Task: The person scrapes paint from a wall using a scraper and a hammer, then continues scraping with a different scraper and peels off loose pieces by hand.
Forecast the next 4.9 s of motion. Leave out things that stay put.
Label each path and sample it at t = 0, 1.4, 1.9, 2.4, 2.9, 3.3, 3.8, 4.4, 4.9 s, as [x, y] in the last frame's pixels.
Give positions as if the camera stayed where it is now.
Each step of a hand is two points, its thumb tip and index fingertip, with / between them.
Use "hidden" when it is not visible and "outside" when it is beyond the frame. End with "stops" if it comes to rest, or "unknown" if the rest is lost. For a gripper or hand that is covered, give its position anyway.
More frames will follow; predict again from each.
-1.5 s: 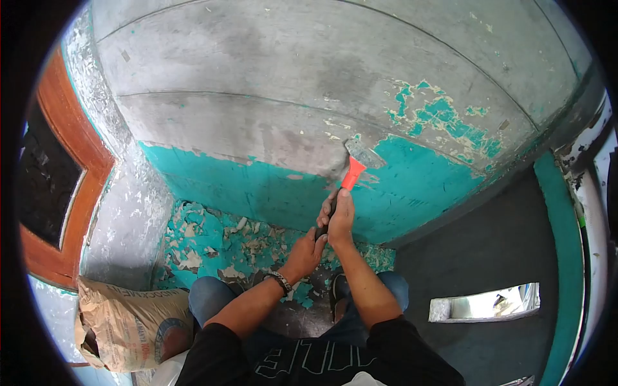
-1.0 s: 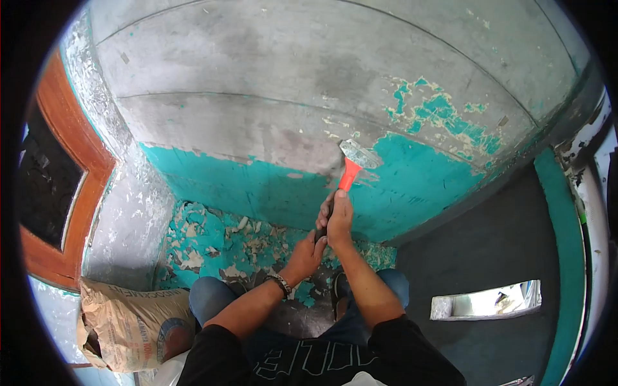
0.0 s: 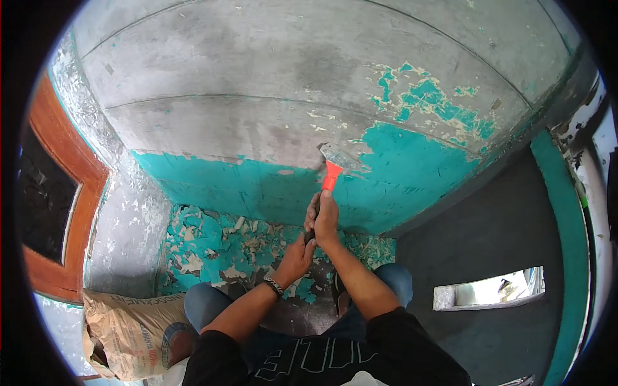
long paint scraper with orange neck and black-yellow handle: [328, 186] [351, 184] [323, 181] [323, 174] [332, 176] [336, 176] [334, 169] [328, 169] [323, 166]
left hand: [314, 239]/[310, 239] [334, 238]/[330, 234] [304, 233]/[298, 233] [312, 236]/[309, 232] [323, 235]/[318, 233] [306, 230]/[297, 228] [287, 233]/[278, 226] [279, 232]/[275, 213] [270, 217]/[265, 196]
right hand: [328, 189]/[315, 201] [352, 187]/[338, 200] [325, 182]/[310, 191] [324, 177]/[311, 191] [335, 176]/[320, 190] [327, 189]/[329, 195] [301, 186]/[309, 180] [297, 181]/[310, 183] [298, 167]/[308, 170]

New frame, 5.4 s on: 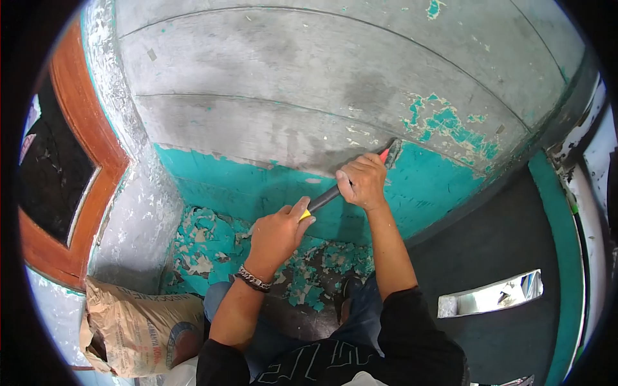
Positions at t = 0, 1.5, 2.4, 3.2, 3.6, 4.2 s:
long paint scraper with orange neck and black-yellow handle: [353, 179] [368, 204] [365, 189] stops
left hand: [311, 219]/[305, 199] [362, 237]/[357, 217] [372, 193]/[372, 195] stops
right hand: [340, 172]/[345, 175] [368, 212]/[360, 216] [365, 196]/[360, 195] stops

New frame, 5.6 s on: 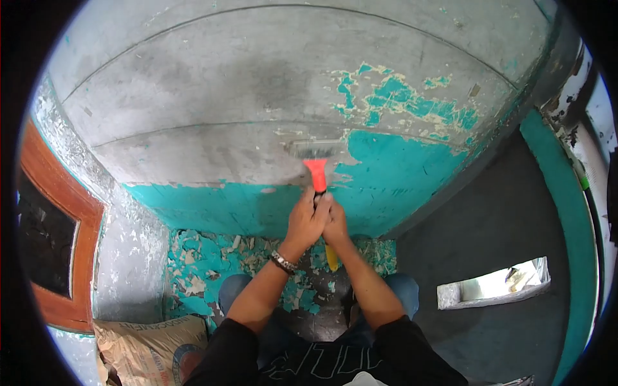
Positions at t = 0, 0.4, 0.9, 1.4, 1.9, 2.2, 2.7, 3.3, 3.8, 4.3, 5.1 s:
long paint scraper with orange neck and black-yellow handle: [321, 189] [322, 193] [334, 196] [336, 194] [331, 193] [327, 193] [321, 186] [318, 182] [319, 180] [320, 182] [353, 194]
left hand: [329, 193]/[322, 191] [329, 198]/[324, 199] [342, 201]/[341, 199] [342, 195]/[342, 195] [340, 195]/[339, 195] [335, 196]/[332, 194] [328, 192]/[324, 190] [327, 188]/[321, 187] [327, 187]/[324, 185] [329, 188]/[323, 186] [331, 245]/[327, 245]
right hand: [317, 197]/[314, 197] [320, 202]/[316, 203] [335, 205]/[332, 204] [337, 201]/[337, 199] [333, 201]/[331, 203] [325, 202]/[322, 204] [319, 197]/[316, 198] [317, 191]/[311, 194] [317, 193]/[313, 194] [319, 193]/[313, 195] [356, 194]/[336, 203]

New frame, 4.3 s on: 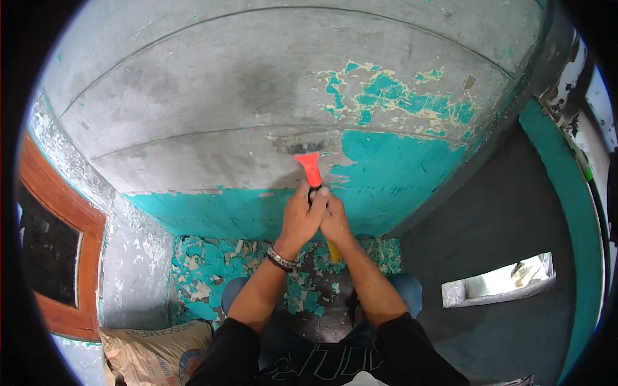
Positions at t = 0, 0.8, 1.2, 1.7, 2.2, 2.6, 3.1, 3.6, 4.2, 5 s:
long paint scraper with orange neck and black-yellow handle: [316, 184] [351, 195] [348, 191] [346, 188] [350, 190] [350, 190] [343, 187] [333, 186] [348, 182] [325, 203]
left hand: [324, 190]/[319, 189] [330, 247]/[327, 247] [330, 241]/[328, 240] [328, 236]/[324, 236] [328, 240]/[323, 239] [329, 242]/[325, 241] [315, 238]/[310, 239] [300, 235]/[294, 233] [321, 232]/[316, 232] [302, 253]/[292, 248]
right hand: [315, 195]/[311, 197] [353, 195]/[333, 205] [349, 193]/[332, 204] [348, 189]/[331, 199] [350, 191]/[333, 202] [349, 191]/[333, 203] [342, 187]/[323, 199] [334, 185]/[315, 194] [348, 183]/[330, 192] [320, 208]/[309, 203]

